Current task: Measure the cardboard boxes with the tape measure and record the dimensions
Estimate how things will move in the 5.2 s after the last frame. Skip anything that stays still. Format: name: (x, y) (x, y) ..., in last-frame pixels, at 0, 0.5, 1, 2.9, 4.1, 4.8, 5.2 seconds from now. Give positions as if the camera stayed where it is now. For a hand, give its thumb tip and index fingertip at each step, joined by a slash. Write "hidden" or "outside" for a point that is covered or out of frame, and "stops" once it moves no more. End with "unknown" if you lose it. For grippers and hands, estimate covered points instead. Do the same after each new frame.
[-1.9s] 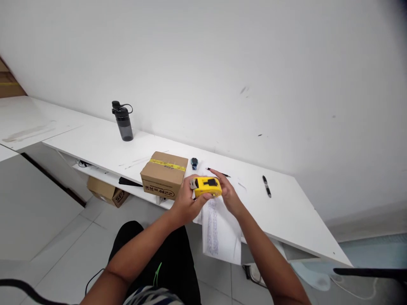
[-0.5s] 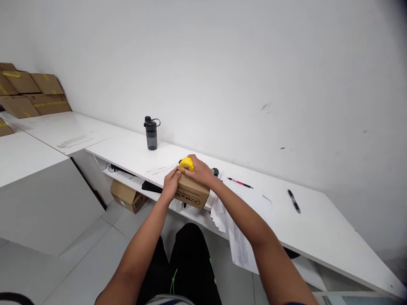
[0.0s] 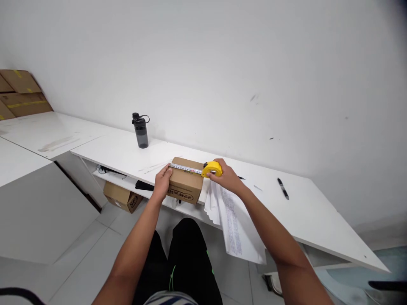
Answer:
yellow tape measure: (212, 169) (218, 172) (219, 172) (186, 158) (183, 160) (213, 181) (220, 185)
small cardboard box with yellow tape: (186, 180) (186, 178) (186, 179) (187, 184) (185, 188) (190, 182) (192, 182)
right hand: (208, 174)/(211, 165) (214, 177)/(218, 167) (214, 177)/(217, 167) (182, 158)/(188, 153) (179, 163)/(186, 159) (206, 183)/(216, 178) (213, 188)/(224, 184)

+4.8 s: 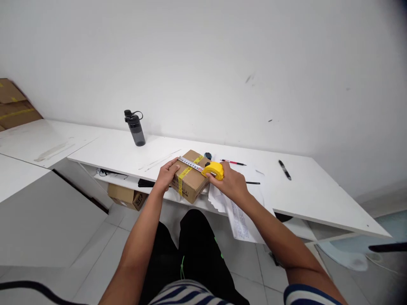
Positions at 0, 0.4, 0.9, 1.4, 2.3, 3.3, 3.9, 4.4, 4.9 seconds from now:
yellow tape measure: (214, 171) (220, 174) (219, 175) (191, 159) (210, 150) (179, 143) (165, 149) (170, 151) (197, 152)
small cardboard box with yellow tape: (190, 175) (193, 175) (192, 175) (190, 178) (188, 170) (181, 169) (176, 171) (177, 173) (176, 167)
left hand: (179, 165)/(179, 158) (180, 165)/(179, 158) (179, 166)/(178, 158) (179, 165)/(178, 158) (170, 166)/(163, 165) (175, 156)/(163, 143) (166, 159)/(164, 151) stops
right hand: (207, 174)/(217, 168) (215, 178)/(224, 173) (214, 179)/(223, 174) (187, 165)/(195, 157) (209, 146)/(211, 150) (174, 145)/(180, 138) (161, 153)/(162, 140) (168, 153)/(167, 142) (194, 156)/(193, 145)

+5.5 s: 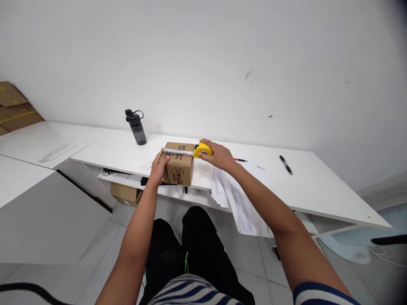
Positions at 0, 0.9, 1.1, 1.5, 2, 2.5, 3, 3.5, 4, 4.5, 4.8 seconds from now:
yellow tape measure: (203, 150) (178, 147) (165, 147) (165, 145) (162, 144) stops
red and black pen: (240, 160) (240, 160) (240, 160) (240, 160) (240, 160) (240, 160) (240, 160) (235, 154) (256, 136) (252, 162) (251, 164)
left hand: (168, 156)/(163, 148) (167, 156)/(162, 149) (166, 156)/(164, 149) (167, 155)/(165, 148) (169, 152)/(165, 146) (168, 151)/(156, 143) (166, 155)/(151, 151) (166, 156)/(157, 149) (168, 149)/(156, 147) (232, 181)/(232, 176) (228, 180)/(229, 178)
right hand: (201, 154)/(199, 142) (176, 151)/(175, 140) (163, 151)/(164, 139) (164, 150)/(168, 132) (165, 149)/(164, 137) (163, 146)/(165, 144) (181, 138)/(174, 135) (244, 159)/(242, 156) (260, 148)/(257, 145) (240, 162)/(242, 163) (238, 162)/(238, 169)

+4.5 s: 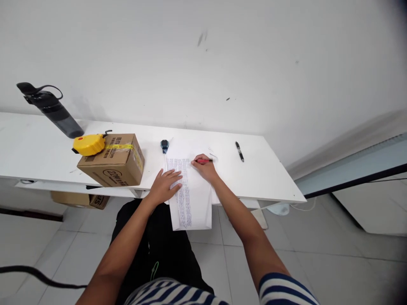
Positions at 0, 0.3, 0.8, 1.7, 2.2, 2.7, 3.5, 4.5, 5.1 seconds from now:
yellow tape measure: (89, 145) (89, 145) (89, 145) (89, 145) (89, 145) (89, 145) (91, 153) (100, 148) (150, 143)
small cardboard box with yellow tape: (114, 160) (114, 160) (114, 160) (114, 160) (114, 160) (114, 160) (113, 177) (118, 175) (117, 169)
red and black pen: (203, 160) (202, 162) (201, 162) (203, 161) (204, 162) (203, 162) (166, 169) stops
left hand: (183, 183)/(185, 176) (179, 182)/(182, 178) (179, 182)/(182, 178) (180, 183)/(182, 178) (180, 183)/(183, 178) (179, 185)/(181, 179) (76, 164)/(63, 155) (84, 168)/(85, 157) (86, 166)/(88, 156)
right hand: (192, 160)/(195, 160) (190, 159)/(191, 167) (189, 162)/(191, 169) (189, 162)/(191, 169) (191, 162)/(193, 170) (190, 163)/(193, 170) (74, 173)/(68, 146) (61, 153)/(74, 131) (126, 154)/(134, 141)

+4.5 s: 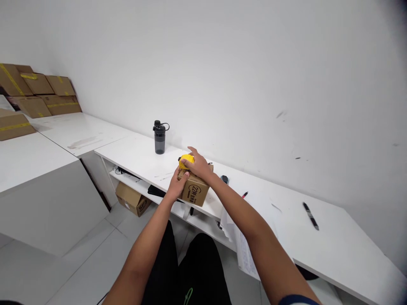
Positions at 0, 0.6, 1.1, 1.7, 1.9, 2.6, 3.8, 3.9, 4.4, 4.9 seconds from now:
yellow tape measure: (186, 162) (225, 170) (187, 160) (188, 162) (190, 163) (227, 174) (203, 159) (206, 160) (201, 160) (198, 165)
left hand: (188, 172)/(184, 165) (188, 171)/(185, 165) (188, 171)/(180, 162) (188, 172)/(184, 165) (188, 172)/(184, 166) (188, 171)/(185, 165) (190, 172)/(183, 165) (196, 176)/(183, 171) (197, 170)/(188, 158) (198, 174)/(195, 164)
right hand: (183, 159)/(187, 148) (220, 172)/(223, 165) (187, 161)/(186, 152) (187, 163)/(185, 154) (188, 164)/(186, 156) (225, 176)/(223, 166) (199, 160)/(203, 152) (203, 159)/(208, 153) (199, 160)/(204, 153) (198, 167)/(200, 157)

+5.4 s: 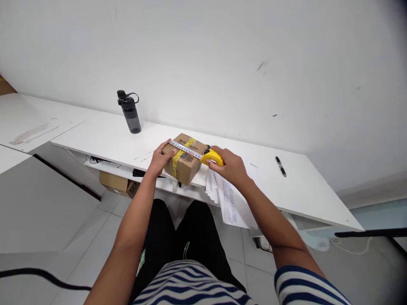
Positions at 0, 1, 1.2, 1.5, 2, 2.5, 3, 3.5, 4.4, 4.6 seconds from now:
yellow tape measure: (213, 158) (195, 132) (185, 145) (166, 149) (161, 148) (203, 149) (206, 152) (202, 147) (166, 147) (165, 147)
small cardboard box with yellow tape: (185, 158) (173, 161) (171, 163) (167, 167) (173, 168) (175, 164) (175, 164) (173, 163) (175, 169) (175, 170)
left hand: (176, 150)/(171, 139) (155, 164)/(158, 163) (152, 162)/(149, 162) (153, 159)/(148, 153) (160, 159)/(153, 146) (161, 159)/(156, 147) (160, 159)/(156, 146) (157, 158)/(153, 147) (160, 159)/(157, 147) (161, 159)/(157, 147)
right hand: (208, 160)/(209, 149) (190, 137)/(194, 127) (183, 149)/(185, 139) (165, 154)/(165, 136) (162, 152)/(157, 138) (202, 156)/(196, 142) (210, 158)/(203, 145) (205, 152)/(197, 139) (168, 153)/(163, 142) (167, 153)/(162, 142)

